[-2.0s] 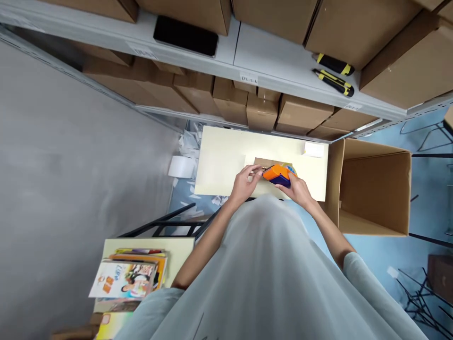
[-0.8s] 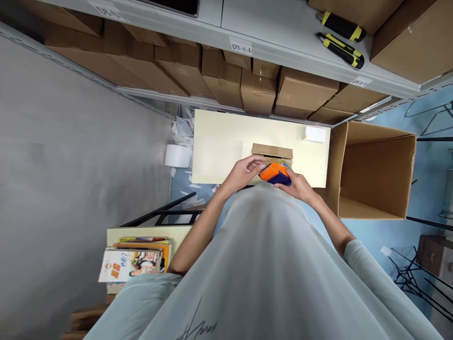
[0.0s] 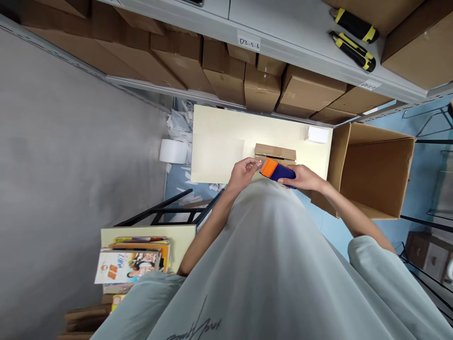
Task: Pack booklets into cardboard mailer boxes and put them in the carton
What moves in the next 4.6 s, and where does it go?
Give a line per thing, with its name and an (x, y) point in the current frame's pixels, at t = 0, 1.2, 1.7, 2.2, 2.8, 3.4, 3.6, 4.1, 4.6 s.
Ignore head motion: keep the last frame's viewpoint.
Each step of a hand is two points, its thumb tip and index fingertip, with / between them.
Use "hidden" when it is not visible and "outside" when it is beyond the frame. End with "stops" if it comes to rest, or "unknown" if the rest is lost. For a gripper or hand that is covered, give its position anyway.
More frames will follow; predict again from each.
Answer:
orange and blue tape dispenser: (278, 172) (279, 156) (281, 158) (283, 161) (288, 162) (322, 161) (324, 161) (310, 163) (317, 162)
left hand: (264, 163)/(261, 166) (250, 153)/(248, 156) (255, 156)/(249, 149) unknown
right hand: (276, 182)/(282, 181) (275, 167)/(288, 164) (275, 169)/(285, 165) (276, 169)/(284, 165) (283, 168)/(289, 165) (318, 168)/(324, 169) (320, 168)/(326, 169) (311, 169)/(311, 165) (315, 168)/(318, 164)

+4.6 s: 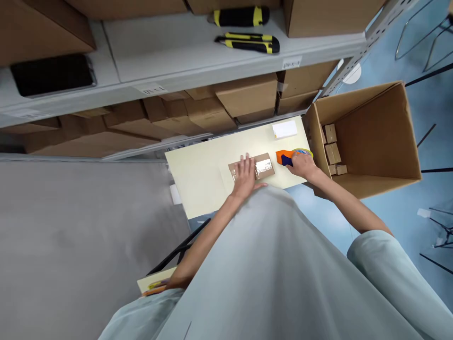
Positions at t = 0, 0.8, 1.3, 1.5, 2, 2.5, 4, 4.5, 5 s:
orange and blue tape dispenser: (289, 158) (143, 32) (154, 40) (152, 36) (163, 43) stops
small cardboard mailer box: (253, 169) (253, 169) (253, 169) (253, 169) (253, 169) (250, 169) (255, 166) (247, 161) (251, 164)
left hand: (269, 182)/(253, 156) (184, 93)/(146, 39) (171, 90)/(163, 54) (172, 82)/(167, 54) (230, 176)/(217, 171) (247, 169)/(236, 166) (244, 166)/(237, 164) unknown
right hand: (287, 165)/(292, 158) (160, 54)/(163, 42) (167, 52)/(166, 39) (161, 45)/(158, 24) (272, 155)/(270, 145) (261, 159)/(269, 147) unknown

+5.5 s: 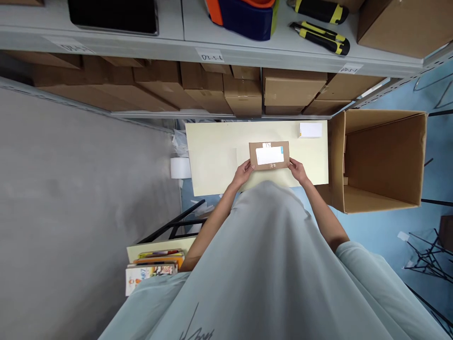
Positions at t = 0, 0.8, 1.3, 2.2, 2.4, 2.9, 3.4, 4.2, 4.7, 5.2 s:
white adhesive label: hidden hidden hidden hidden hidden hidden (311, 124) (330, 130) (333, 135) (329, 146)
left hand: (256, 165)/(255, 158) (256, 165)/(255, 158) (256, 162)/(249, 154) (299, 143)/(295, 134) (302, 142)/(300, 134) (304, 142)/(302, 134) (308, 144)/(306, 135) (310, 140)/(314, 130) (310, 143)/(314, 129) (320, 142)/(318, 144)
right hand: (285, 162)/(283, 158) (286, 162)/(283, 157) (287, 159)/(286, 156) (298, 137)/(295, 131) (297, 137)/(293, 133) (298, 136)/(292, 135) (314, 123)/(310, 124) (336, 133)/(332, 133) (340, 141)/(335, 141) (332, 154)/(327, 151)

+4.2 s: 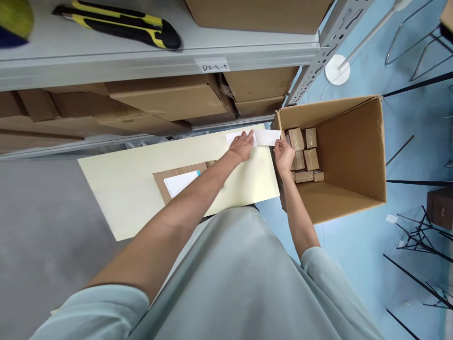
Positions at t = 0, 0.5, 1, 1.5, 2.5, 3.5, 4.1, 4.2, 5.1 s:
white adhesive label: (268, 138) (273, 143) (248, 171) (161, 211) (95, 255) (49, 266) (60, 265) (60, 270) (63, 279)
left hand: (248, 154)/(254, 138) (249, 157)/(255, 137) (235, 168)/(237, 168) (124, 226)/(150, 216) (73, 260)/(118, 239) (43, 285)/(80, 242) (50, 289)/(86, 247) (51, 293)/(87, 250) (31, 305)/(94, 264)
right hand: (276, 142)/(274, 141) (281, 150)/(278, 150) (252, 181)/(250, 175) (184, 224)/(183, 225) (67, 258)/(121, 240) (13, 300)/(71, 268) (38, 288)/(84, 265) (37, 291)/(84, 267) (36, 296)/(87, 270)

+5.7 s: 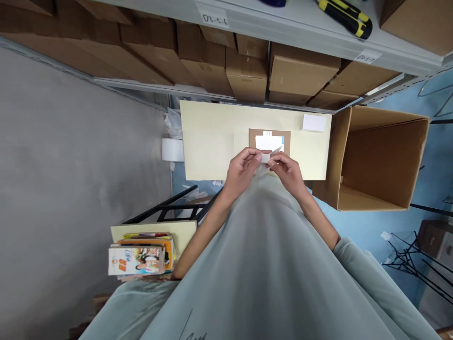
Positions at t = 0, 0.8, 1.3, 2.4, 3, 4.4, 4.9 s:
white adhesive label: (265, 159) (113, 154) (39, 174) (280, 154) (295, 156) (270, 145) (269, 144)
label backing paper: (276, 151) (172, 133) (126, 93) hidden hidden hidden hidden
left hand: (264, 154)/(265, 156) (102, 171)/(122, 172) (53, 182)/(75, 183) (272, 173)/(276, 174) (278, 163)/(278, 160) (272, 151)/(268, 156) (270, 150)/(268, 153)
right hand: (267, 161)/(267, 165) (193, 125)/(198, 127) (103, 86)/(123, 88) (284, 160)/(286, 161) (300, 160)/(301, 161) (275, 138)/(274, 139) (273, 136)/(273, 139)

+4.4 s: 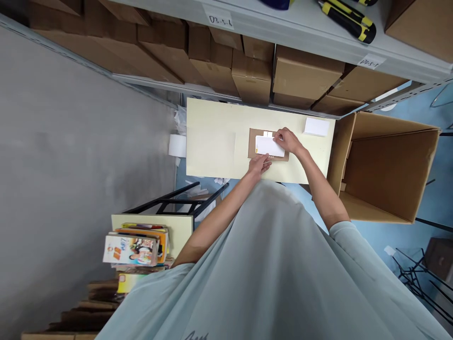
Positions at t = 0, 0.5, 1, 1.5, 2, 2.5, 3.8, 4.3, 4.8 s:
left hand: (272, 152)/(267, 157) (269, 151)/(268, 155) (270, 150)/(268, 155) (268, 151)/(269, 157) (268, 166)/(269, 149) (266, 167)/(270, 152) (271, 156)/(271, 140) (268, 156)/(266, 140) (263, 152)/(268, 141)
right hand: (276, 140)/(275, 141) (274, 138)/(274, 140) (275, 139)/(273, 140) (278, 140)/(273, 137) (272, 162)/(272, 149) (272, 165)/(274, 150) (273, 150)/(276, 138) (276, 151)/(276, 139) (277, 152)/(273, 140)

